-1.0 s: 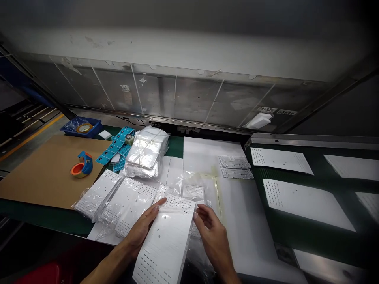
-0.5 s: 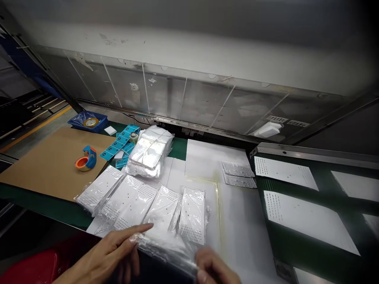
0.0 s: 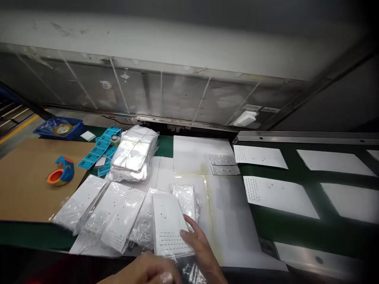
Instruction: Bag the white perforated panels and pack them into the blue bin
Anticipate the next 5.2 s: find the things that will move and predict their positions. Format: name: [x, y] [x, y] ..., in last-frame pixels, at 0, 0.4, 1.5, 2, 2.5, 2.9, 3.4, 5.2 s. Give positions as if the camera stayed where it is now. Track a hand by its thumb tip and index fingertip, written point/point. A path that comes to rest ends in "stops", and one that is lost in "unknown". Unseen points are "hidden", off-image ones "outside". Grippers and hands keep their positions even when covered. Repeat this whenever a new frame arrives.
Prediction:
bagged white perforated panels: [170, 226] [194, 214] hidden hidden hidden [170, 179] stops
white perforated panel: [280, 196] [280, 196] [205, 248] [174, 188] [175, 198] [173, 272] [165, 230] hidden
white perforated panel: [261, 156] [261, 156] [172, 214] [161, 217] [150, 219] [142, 244] [141, 253] hidden
left hand: [171, 272]/outside [222, 190]/[222, 180] [181, 200]/[189, 201] unknown
right hand: [186, 229]/[184, 217] [201, 225]/[204, 215] [219, 196]/[211, 192] [190, 208]/[193, 197] [200, 210]/[201, 200] [182, 205]/[175, 205] [186, 196]/[196, 183] unknown

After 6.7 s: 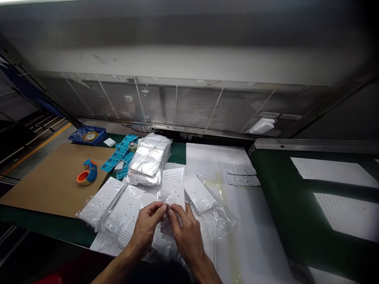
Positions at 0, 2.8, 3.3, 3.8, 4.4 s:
white perforated panel: [173, 188] [201, 247] [265, 256] hidden hidden
clear plastic bag: [166, 229] [215, 268] [266, 267] [270, 232] [270, 232]
white perforated panel: [349, 216] [349, 216] [349, 216] [366, 222] [344, 217]
white perforated panel: [332, 171] [332, 171] [332, 171] [343, 173] [296, 179]
right hand: [174, 212]/[169, 208] [258, 274]/[228, 270] outside/[263, 263] [321, 221]/[317, 200] outside/[364, 207]

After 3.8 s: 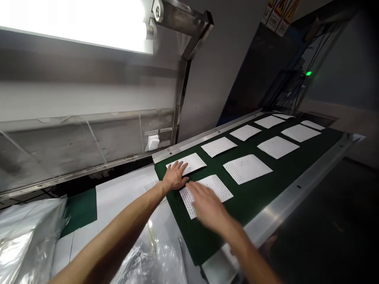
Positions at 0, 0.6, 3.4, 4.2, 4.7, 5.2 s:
white perforated panel: [207, 193] [192, 203] outside outside hidden hidden
white perforated panel: [188, 164] [142, 201] hidden hidden hidden hidden
left hand: [188, 180]/[188, 166] [128, 201]/[140, 192] outside unknown
right hand: [190, 213]/[185, 194] [194, 187]/[196, 189] outside outside unknown

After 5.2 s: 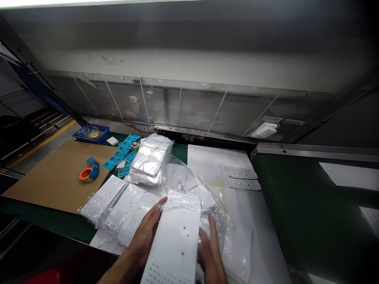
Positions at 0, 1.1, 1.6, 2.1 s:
white perforated panel: [175, 241] hidden [232, 254] [249, 245]
clear plastic bag: [181, 185] hidden [231, 269] [248, 249]

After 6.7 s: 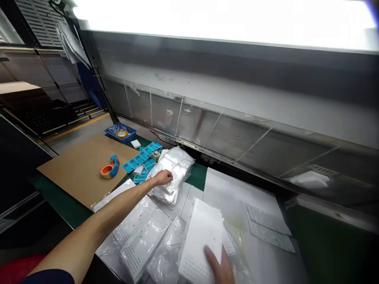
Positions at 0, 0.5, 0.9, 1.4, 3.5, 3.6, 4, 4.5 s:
pair of white perforated panels: [202, 241] [179, 203] [195, 207] [173, 202] outside outside outside outside
clear plastic bag: [172, 174] [173, 168] [174, 174] [173, 166] [192, 227] [192, 229] outside outside
left hand: [175, 180]/[174, 179] [170, 164]/[170, 165] [171, 172]/[170, 172] [168, 163]/[168, 164] [166, 244]/[172, 229] [167, 250]/[173, 234] [161, 278]/[166, 268] outside
right hand: [207, 236]/[208, 227] [183, 200]/[183, 195] [198, 202]/[196, 199] [178, 202]/[179, 197] outside outside/[203, 283] outside outside

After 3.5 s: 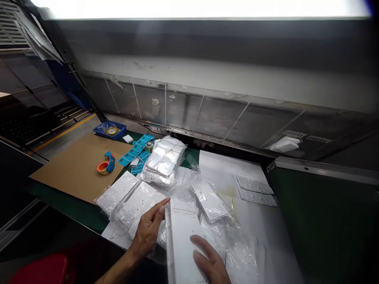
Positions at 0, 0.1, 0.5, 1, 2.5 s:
pair of white perforated panels: [187, 241] [184, 243] [179, 263] outside [270, 283]
clear plastic bag: [185, 193] [186, 195] [185, 237] [203, 273] outside
left hand: [164, 208]/[169, 199] [166, 213]/[170, 203] [164, 235]/[169, 230] [177, 259]/[181, 252] outside
right hand: [198, 250]/[193, 236] [200, 251]/[199, 233] [208, 260]/[204, 256] [232, 282]/[224, 261] outside/[267, 281]

